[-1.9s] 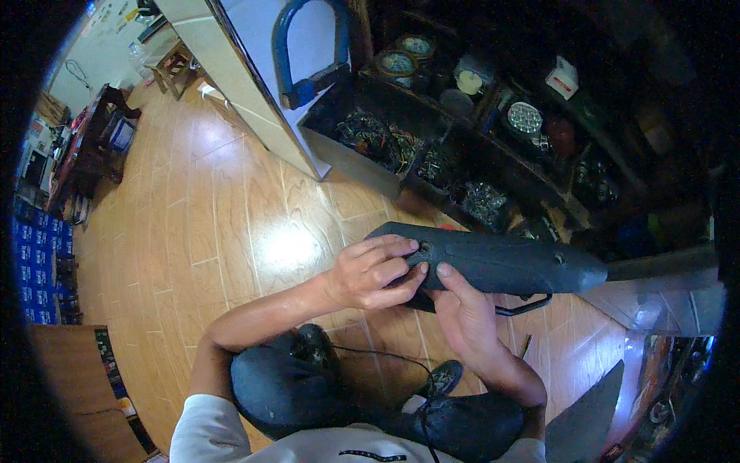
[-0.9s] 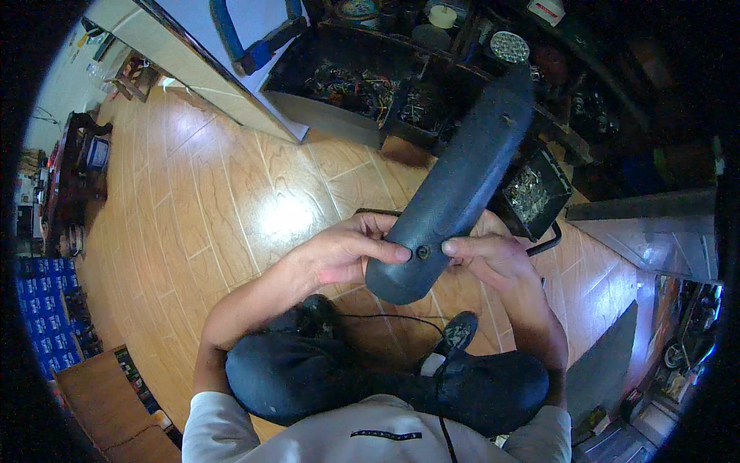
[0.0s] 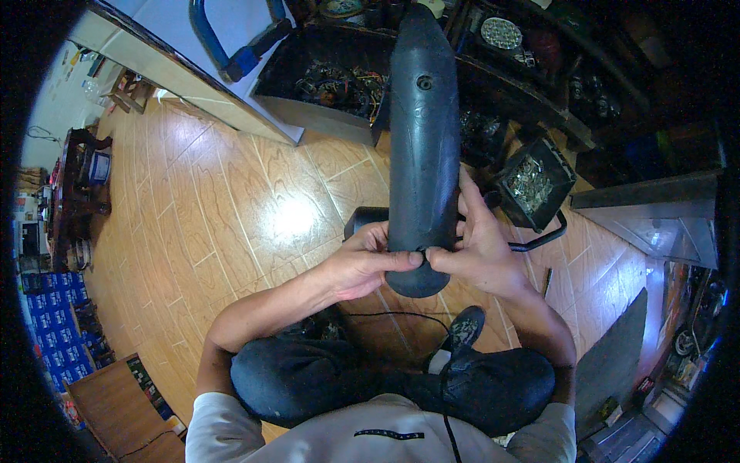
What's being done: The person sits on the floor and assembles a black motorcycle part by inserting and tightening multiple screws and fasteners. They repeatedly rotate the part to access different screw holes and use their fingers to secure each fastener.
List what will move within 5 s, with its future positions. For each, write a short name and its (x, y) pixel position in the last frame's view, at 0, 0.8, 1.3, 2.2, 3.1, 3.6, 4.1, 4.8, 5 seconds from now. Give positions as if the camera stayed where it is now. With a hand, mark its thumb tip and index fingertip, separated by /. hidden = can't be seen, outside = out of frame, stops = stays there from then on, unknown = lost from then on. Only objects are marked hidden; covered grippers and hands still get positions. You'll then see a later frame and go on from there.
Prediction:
black exhaust heat shield cover: (423, 156) (411, 168) (364, 147) (399, 171) (361, 152) (355, 149) (343, 159) (308, 151) (312, 161)
left hand: (414, 263)/(432, 234) (408, 275)/(419, 241) (357, 246)/(362, 217) (381, 241)/(382, 217) (380, 226)/(385, 212) (372, 219)/(379, 207) (331, 204)/(341, 196) (325, 215)/(334, 204) (338, 230)/(344, 217)
right hand: (428, 254)/(450, 165) (416, 259)/(447, 164) (424, 245)/(429, 215) (591, 221)/(605, 213) (522, 197)/(530, 192) (534, 114)/(539, 113) (499, 91)/(511, 77) (419, 112)/(419, 109) (423, 101)/(431, 99)

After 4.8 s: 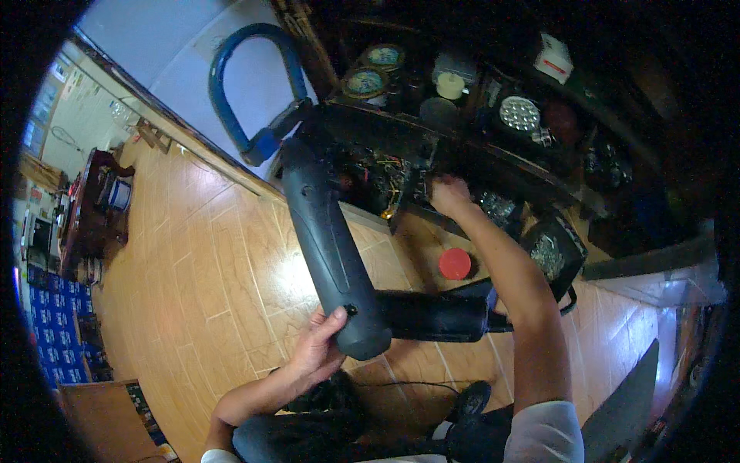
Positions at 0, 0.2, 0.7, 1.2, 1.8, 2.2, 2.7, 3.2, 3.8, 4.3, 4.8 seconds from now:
black exhaust heat shield cover: (327, 245) (331, 253) (336, 252) (340, 243) (346, 239) (355, 239) (360, 241) (363, 239) (366, 233) stops
left hand: (342, 310)/(351, 297) (354, 322)/(361, 309) (362, 328)/(370, 315) (360, 314)/(376, 305) (354, 302)/(369, 294) (362, 291)/(383, 289) (371, 293)/(393, 293) (368, 287)/(388, 283) (371, 282)/(398, 284) (374, 277)/(399, 280) (368, 275)/(396, 277)
right hand: (437, 193)/(437, 189) (442, 184)/(449, 182) (378, 135)/(375, 130) (352, 147)/(350, 148) (356, 147)/(357, 145) (418, 292)/(413, 281) (407, 303)/(404, 293) (401, 305)/(399, 295) (398, 304)/(397, 296) stops

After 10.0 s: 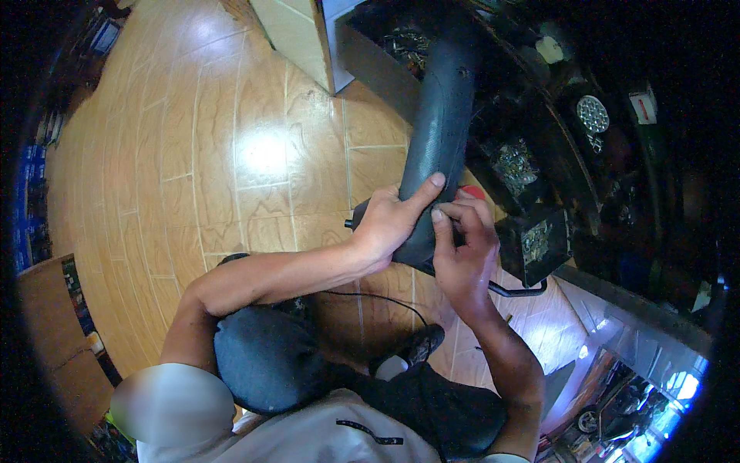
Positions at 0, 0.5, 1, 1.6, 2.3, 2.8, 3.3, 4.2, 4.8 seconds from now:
black exhaust heat shield cover: (443, 133) (441, 136) (441, 138) (435, 137) (506, 157) (538, 252) (602, 266) (599, 275) (619, 287)
small metal screw: (436, 208) (447, 212) (438, 210) (453, 201) hidden hidden hidden hidden hidden
left hand: (438, 179)/(443, 198) (434, 184)/(438, 197) (422, 181)/(430, 199) (416, 188)/(416, 187) (447, 229)/(470, 193) (520, 260)/(508, 234) (518, 364)/(572, 268) (504, 351)/(566, 265) (514, 358)/(579, 270)
right hand: (439, 216)/(446, 209) (452, 219)/(452, 214) (447, 214)/(444, 210) (472, 201)/(462, 196) (490, 198)/(490, 185) (494, 290)/(504, 266) (508, 315)/(513, 284) (534, 292)/(508, 249) unknown

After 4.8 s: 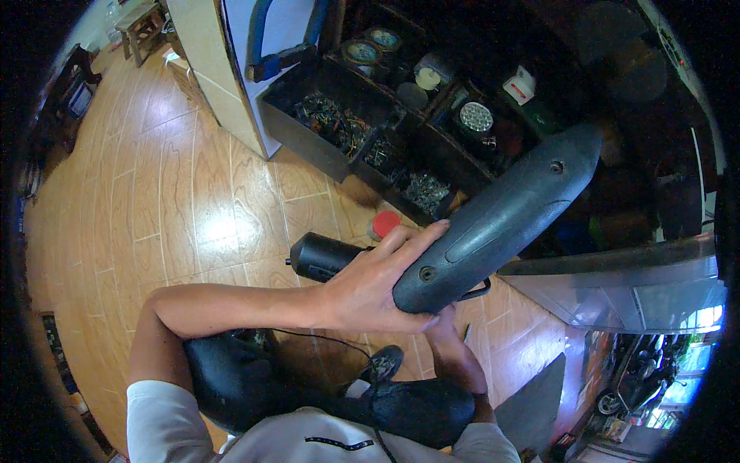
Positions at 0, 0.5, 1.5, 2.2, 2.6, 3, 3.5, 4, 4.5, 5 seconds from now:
black exhaust heat shield cover: (497, 220) (493, 236) (499, 239) (479, 238) (468, 234) (460, 234) (455, 228) (480, 233) (457, 219) (438, 205)
left hand: (426, 318)/(442, 217) (416, 320)/(437, 227) (413, 321)/(436, 230) (403, 316)/(426, 229) (403, 312)/(422, 225) (401, 308)/(412, 222) (402, 308)/(408, 220) (393, 306)/(399, 217) (375, 229)/(405, 235) (356, 203)/(410, 230)

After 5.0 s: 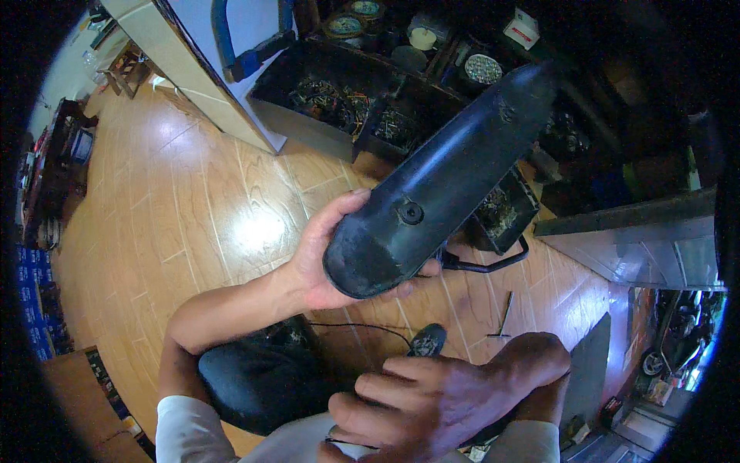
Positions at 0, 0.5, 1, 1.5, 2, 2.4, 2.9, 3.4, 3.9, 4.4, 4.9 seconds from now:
black exhaust heat shield cover: (451, 174) (429, 180) (438, 204) (466, 191) (519, 208) (514, 203) (482, 247) (466, 246) (441, 247) (440, 241) (410, 218)
left hand: (357, 187)/(425, 206) (352, 184)/(418, 202) (373, 199)/(435, 223) (389, 238)/(409, 237) (401, 262)/(403, 239) (396, 247)/(396, 215) (365, 215)/(357, 179) (378, 195)/(409, 191) (365, 195)/(398, 187) (360, 215)/(382, 182) (345, 221)/(372, 185)
right hand: (350, 435)/(339, 436) (491, 206)/(475, 197) (454, 212)/(435, 196) (459, 219)/(462, 199) (439, 252)/(446, 231) (444, 240)/(442, 225) (477, 232)/(479, 197) (468, 239)/(470, 210) (459, 241)/(460, 220) (488, 228)/(477, 195) (461, 321)/(465, 269)

